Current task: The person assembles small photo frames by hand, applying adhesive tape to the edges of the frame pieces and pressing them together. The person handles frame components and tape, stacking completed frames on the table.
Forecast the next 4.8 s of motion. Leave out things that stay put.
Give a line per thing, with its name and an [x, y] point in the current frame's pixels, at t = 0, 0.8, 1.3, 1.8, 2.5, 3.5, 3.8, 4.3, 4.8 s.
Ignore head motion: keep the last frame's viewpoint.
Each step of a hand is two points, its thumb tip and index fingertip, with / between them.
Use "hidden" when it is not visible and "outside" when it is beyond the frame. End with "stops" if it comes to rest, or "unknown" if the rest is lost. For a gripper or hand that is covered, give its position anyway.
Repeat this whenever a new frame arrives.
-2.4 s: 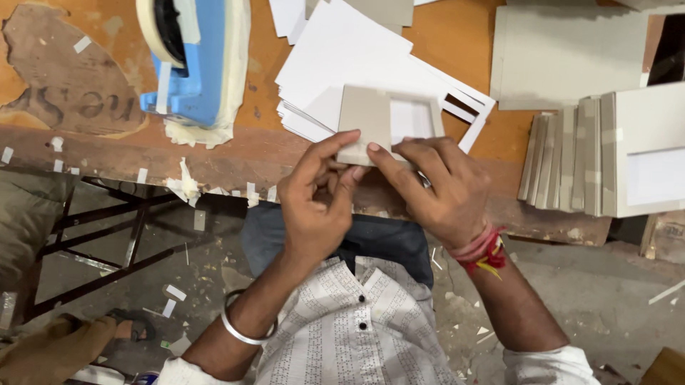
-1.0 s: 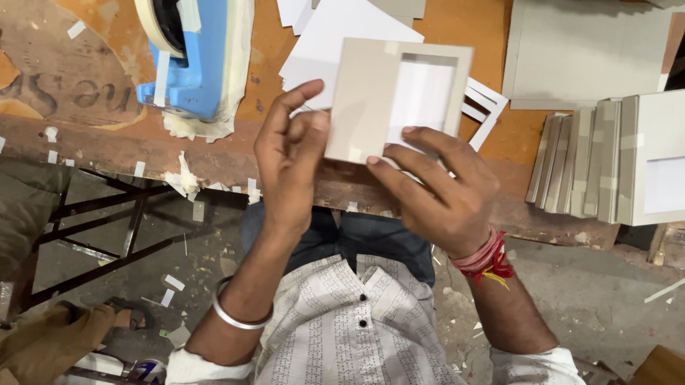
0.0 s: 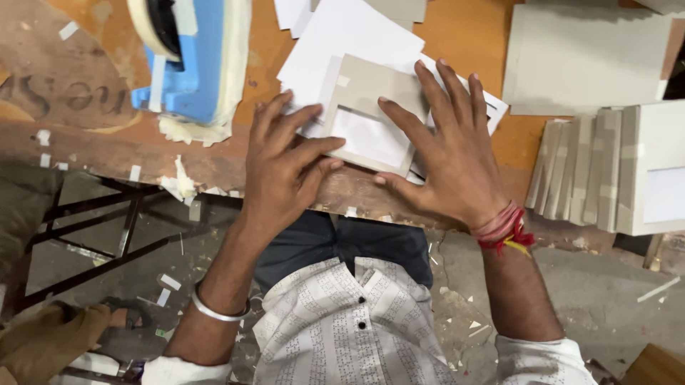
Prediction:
grey cardboard photo frame: [377, 115] [374, 98] [374, 101] [376, 99] [380, 101] [383, 112] [385, 112] [390, 117] [392, 155]
long strip of adhesive tape: hidden hidden [157, 75] [154, 91] [52, 86] [326, 118] [329, 120] [331, 117] [309, 158]
small piece of adhesive tape: hidden hidden hidden hidden [153, 85] [365, 168] [365, 162] [365, 170] hidden
left hand: [341, 165]/[340, 144] [335, 143]/[336, 124] [139, 76]/[150, 75] [156, 122]/[159, 131] [145, 108]/[63, 90] [364, 155]/[323, 117] [363, 155]/[329, 118] [362, 162]/[323, 116] [370, 200]/[303, 158]
right hand: [373, 179]/[384, 104] [391, 162]/[390, 119] [384, 158]/[392, 119] [384, 157]/[393, 120] [390, 159]/[396, 122] [394, 174]/[398, 134] [393, 173]/[399, 135] [395, 176]/[403, 136] [413, 230]/[412, 170]

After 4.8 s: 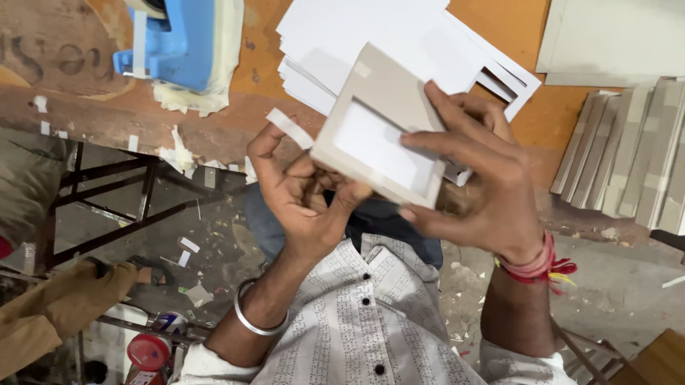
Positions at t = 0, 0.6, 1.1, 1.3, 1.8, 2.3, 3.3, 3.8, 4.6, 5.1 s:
grey cardboard photo frame: [387, 126] [359, 98] [395, 62] [401, 66] [663, 177] outside outside outside [672, 167] [672, 167]
long strip of adhesive tape: [290, 128] [258, 101] [254, 21] [259, 34] [273, 44] [279, 41] [291, 60] [290, 60] [259, 71] [241, 52]
white die-cut sheet with window: [401, 45] [401, 45] [401, 45] [401, 45] [401, 45] [401, 45] [401, 45] [401, 45] [392, 87] [378, 177]
left hand: [359, 178]/[283, 127] [336, 136]/[247, 93] [316, 72]/[244, 32] [304, 72]/[249, 39] [301, 83]/[273, 53] [304, 76]/[297, 74] [302, 88]/[293, 72] [304, 82]/[295, 70] [282, 88]/[248, 73] [328, 125]/[238, 67]
right hand: [406, 212]/[409, 145] [369, 205]/[395, 143] [393, 146]/[433, 97] [374, 139]/[388, 103] [499, 182]/[524, 175] outside outside outside [448, 172]/[460, 167] [432, 241]/[444, 222]

